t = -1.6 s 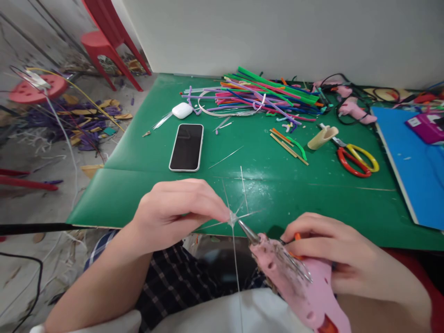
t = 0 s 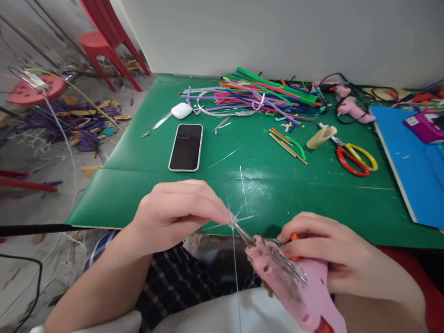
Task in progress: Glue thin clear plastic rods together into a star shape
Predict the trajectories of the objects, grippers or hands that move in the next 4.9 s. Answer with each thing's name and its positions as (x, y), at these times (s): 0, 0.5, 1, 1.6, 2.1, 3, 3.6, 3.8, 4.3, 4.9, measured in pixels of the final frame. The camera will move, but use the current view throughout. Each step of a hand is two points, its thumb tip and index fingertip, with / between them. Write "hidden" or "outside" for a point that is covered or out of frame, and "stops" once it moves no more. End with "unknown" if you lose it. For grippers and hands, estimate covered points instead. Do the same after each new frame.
pink hot glue gun: (294, 283) (295, 282) (297, 282) (298, 280) (299, 280) (298, 286) (303, 283) (332, 227) (304, 172) (301, 176)
star of clear plastic rods: (232, 220) (231, 221) (231, 221) (231, 221) (232, 221) (233, 220) (230, 222) (227, 213) (204, 176) (191, 169)
left hand: (216, 217)/(233, 224) (214, 217)/(232, 225) (214, 216)/(232, 223) (214, 219)/(232, 225) (214, 218)/(232, 224) (214, 214)/(235, 223) (210, 215)/(229, 226) (209, 211)/(227, 217) (191, 177)/(201, 177) (177, 172)/(185, 173)
right hand: (296, 278)/(281, 259) (298, 276)/(281, 258) (300, 276)/(286, 258) (300, 277)/(284, 255) (299, 275)/(285, 257) (299, 280)/(283, 261) (303, 275)/(288, 261) (323, 222)/(315, 208) (307, 178)/(312, 162) (255, 182)/(253, 186)

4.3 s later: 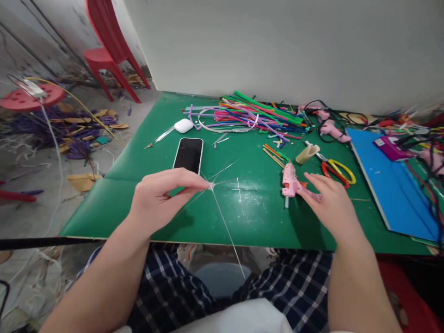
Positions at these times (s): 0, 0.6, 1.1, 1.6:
star of clear plastic rods: (212, 186) (201, 180) (204, 185) (229, 188)
thin clear plastic rod: (240, 196) (240, 192) (237, 198) (252, 190)
left hand: (200, 187)/(211, 187) (189, 182)/(197, 184) (191, 186)/(200, 188) (218, 188)/(228, 191)
right hand: (297, 189)/(300, 175) (251, 192)/(250, 196) (255, 190)/(251, 190) (277, 194)/(270, 193)

